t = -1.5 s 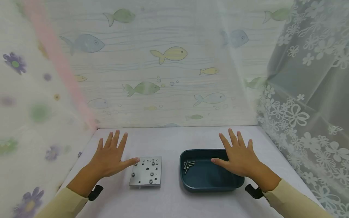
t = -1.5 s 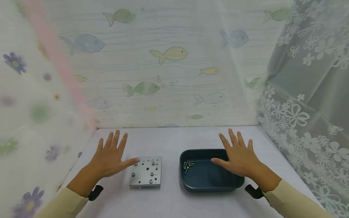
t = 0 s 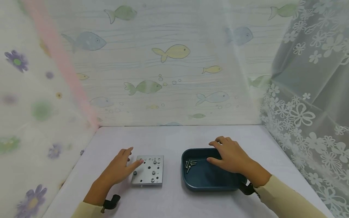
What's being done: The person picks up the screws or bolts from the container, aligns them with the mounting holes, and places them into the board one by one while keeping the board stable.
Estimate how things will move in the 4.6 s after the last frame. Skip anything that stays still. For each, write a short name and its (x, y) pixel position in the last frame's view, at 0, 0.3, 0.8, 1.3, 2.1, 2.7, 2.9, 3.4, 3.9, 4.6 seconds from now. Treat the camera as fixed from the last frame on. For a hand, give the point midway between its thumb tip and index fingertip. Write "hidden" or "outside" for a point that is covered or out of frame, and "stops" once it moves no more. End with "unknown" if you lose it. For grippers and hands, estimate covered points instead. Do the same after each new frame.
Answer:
silver bolt: (189, 169) (189, 169) (189, 169) (189, 169) (189, 169) (188, 170) (188, 171) (189, 168) (189, 159) (183, 157)
left hand: (136, 153) (136, 155) (137, 160) stops
right hand: (207, 152) (203, 154) (198, 157) (193, 161) (189, 165) (188, 169) (189, 169) (190, 166) (190, 158) (184, 156)

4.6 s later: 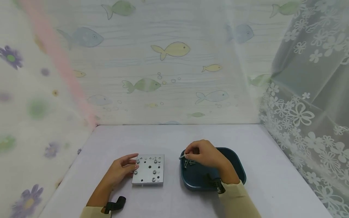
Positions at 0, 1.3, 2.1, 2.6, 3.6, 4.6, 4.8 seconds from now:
silver bolt: (182, 157) (162, 169) (159, 176) stops
right hand: (184, 155) (161, 168) (157, 174) (156, 177) (163, 171) (181, 158) (184, 158)

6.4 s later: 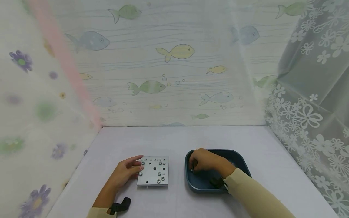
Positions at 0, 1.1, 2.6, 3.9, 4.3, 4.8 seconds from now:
thick silver bolt: hidden (191, 161) (174, 154) (155, 164) stops
right hand: (190, 171) (190, 160) (173, 153) (154, 162) (152, 163) (151, 164)

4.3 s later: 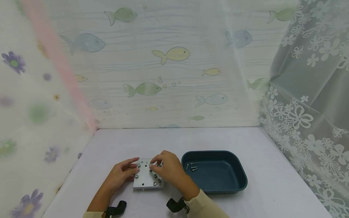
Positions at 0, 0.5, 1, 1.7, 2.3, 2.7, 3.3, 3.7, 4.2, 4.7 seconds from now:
right hand: (148, 165) (148, 166) (148, 168) (149, 169) (149, 169) (149, 170) (148, 169) (150, 168) (156, 167) (162, 162)

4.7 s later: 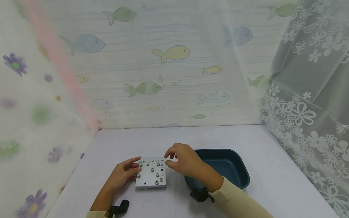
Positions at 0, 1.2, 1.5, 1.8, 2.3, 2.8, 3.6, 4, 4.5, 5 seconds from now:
right hand: (164, 161) (184, 157) (187, 157) (189, 158) (190, 163) (189, 165) (190, 168) stops

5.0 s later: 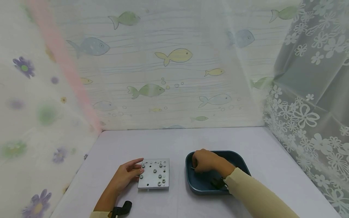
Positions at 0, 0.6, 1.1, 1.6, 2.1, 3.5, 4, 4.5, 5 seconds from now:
thin silver screw: (193, 168) (193, 168) (193, 165) (191, 158) (188, 156) (167, 163) (161, 169) (151, 180) (148, 183)
right hand: (193, 170) (193, 169) (193, 165) (193, 159) (189, 156) (167, 161) (160, 168) (150, 177) (147, 180)

